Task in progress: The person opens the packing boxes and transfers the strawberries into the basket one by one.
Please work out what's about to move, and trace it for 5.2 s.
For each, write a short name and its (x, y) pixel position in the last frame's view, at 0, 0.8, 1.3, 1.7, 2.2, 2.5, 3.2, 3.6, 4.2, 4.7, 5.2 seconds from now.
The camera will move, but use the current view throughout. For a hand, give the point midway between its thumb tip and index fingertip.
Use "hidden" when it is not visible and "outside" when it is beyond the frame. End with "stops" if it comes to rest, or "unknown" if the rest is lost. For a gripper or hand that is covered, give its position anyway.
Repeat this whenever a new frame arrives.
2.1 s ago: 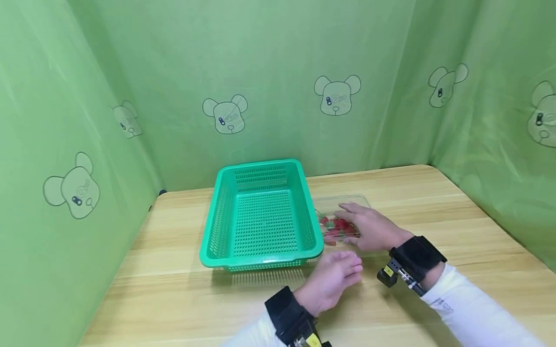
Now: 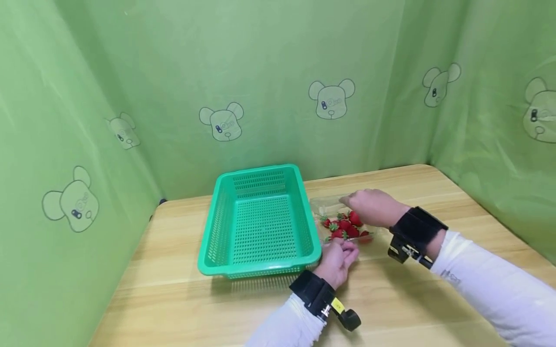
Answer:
clear plastic clamshell box: (346, 220) (343, 209) (343, 211) (341, 216) stops
left hand: (357, 237) (361, 236) (363, 236) (384, 259) (345, 252) (302, 229) (245, 225) (235, 229) (231, 235) stops
right hand: (365, 205) (362, 168) (357, 177) (357, 183) (362, 185) (364, 188) (370, 204) (369, 207) (367, 211) stops

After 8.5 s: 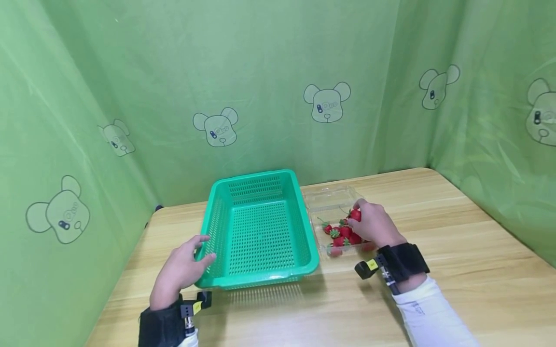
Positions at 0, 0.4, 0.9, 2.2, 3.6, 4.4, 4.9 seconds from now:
large red strawberry: (355, 215) (356, 213) (355, 211) (346, 207) (323, 211) (313, 214) (307, 216)
right hand: (364, 215) (363, 212) (362, 209) (354, 206) (330, 210) (319, 213) (313, 215)

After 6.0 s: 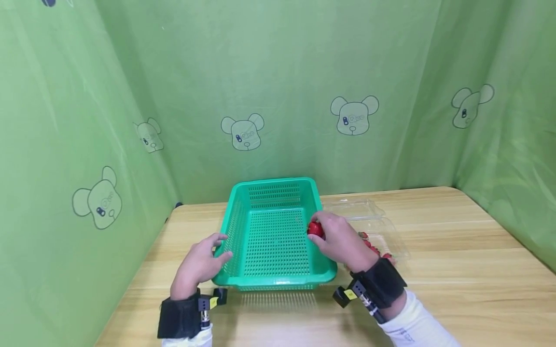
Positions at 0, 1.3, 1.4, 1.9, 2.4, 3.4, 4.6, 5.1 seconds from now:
large red strawberry: (315, 229) (305, 236) (304, 237) (305, 258) stops
right hand: (323, 228) (313, 236) (312, 236) (315, 233) (321, 229) (346, 218) (353, 235) (354, 241)

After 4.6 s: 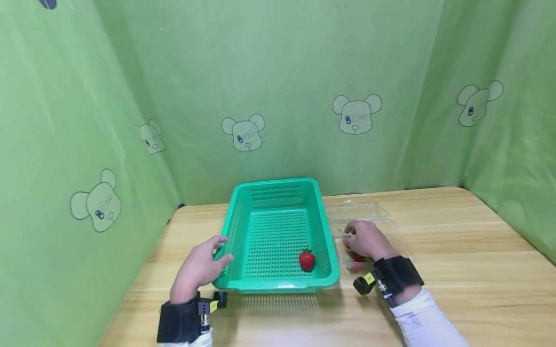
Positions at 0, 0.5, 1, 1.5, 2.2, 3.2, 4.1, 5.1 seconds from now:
small long-stemmed strawberry: hidden (349, 240) (348, 239) (347, 238) (347, 235) (348, 231) (347, 228) (347, 226)

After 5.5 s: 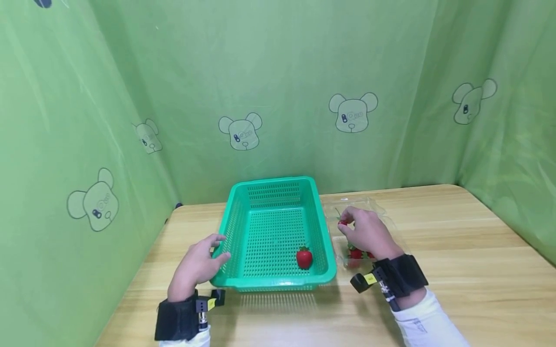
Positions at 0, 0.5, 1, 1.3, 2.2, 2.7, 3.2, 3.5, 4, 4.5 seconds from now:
small long-stemmed strawberry: (344, 222) (343, 221) (341, 221) (339, 220) (334, 221) (331, 222) (328, 223) (326, 223) (323, 225) (320, 227)
right hand: (353, 224) (352, 222) (351, 221) (350, 221) (345, 222) (341, 223) (338, 225) (337, 225) (334, 226) (331, 228)

